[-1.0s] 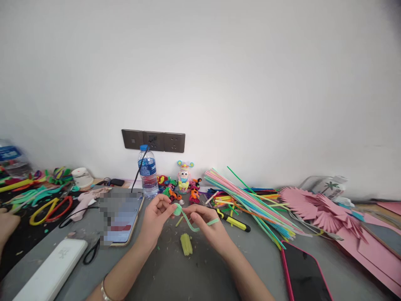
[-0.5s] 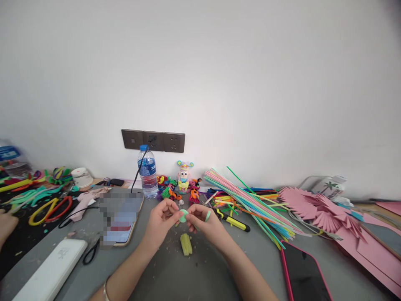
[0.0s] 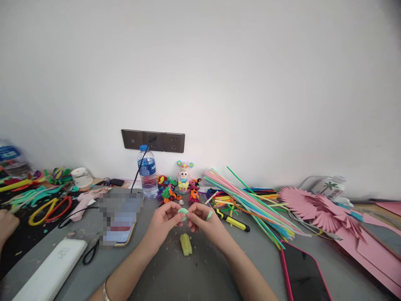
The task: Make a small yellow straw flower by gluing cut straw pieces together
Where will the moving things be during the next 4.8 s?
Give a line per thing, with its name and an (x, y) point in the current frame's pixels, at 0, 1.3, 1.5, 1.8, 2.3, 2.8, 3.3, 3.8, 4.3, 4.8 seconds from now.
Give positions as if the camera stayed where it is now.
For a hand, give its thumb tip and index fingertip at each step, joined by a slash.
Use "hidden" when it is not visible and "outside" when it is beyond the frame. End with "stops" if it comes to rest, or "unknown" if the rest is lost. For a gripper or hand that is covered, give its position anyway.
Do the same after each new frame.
light green pipe cleaner: (186, 213) (186, 199) (189, 204) (193, 210) (198, 216) (202, 209) (186, 220) (186, 227) (186, 226) (197, 243)
left hand: (187, 212)/(182, 214) (177, 202)/(171, 202) (188, 214)/(183, 210) (194, 226)/(192, 222) (195, 229)/(183, 221) (192, 221)/(182, 219) (181, 208)/(176, 205) (184, 210)/(176, 209) (185, 211)/(179, 211) (194, 228)/(186, 233)
right hand: (186, 213)/(187, 219) (191, 208)/(187, 205) (191, 207)/(186, 203) (191, 207)/(187, 210) (183, 216)/(187, 222) (192, 205)/(193, 210) (189, 211)/(185, 212) (185, 215)/(189, 218) (184, 213)/(187, 217) (186, 229)/(193, 233)

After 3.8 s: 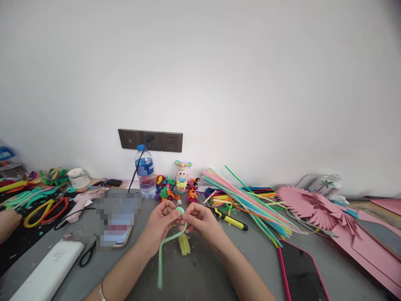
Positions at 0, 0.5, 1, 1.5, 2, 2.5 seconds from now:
light green pipe cleaner: (184, 227) (184, 226) (194, 243) (182, 228) (185, 231) (193, 244)
left hand: (181, 210)/(174, 209) (183, 211)/(177, 211) (191, 228)/(184, 233) (181, 209)/(175, 218) (185, 211)/(181, 222) (189, 230)/(183, 234)
right hand: (183, 215)/(186, 218) (182, 213)/(185, 217) (184, 229)/(191, 233) (181, 216)/(185, 220) (183, 216)/(188, 222) (184, 228)/(188, 233)

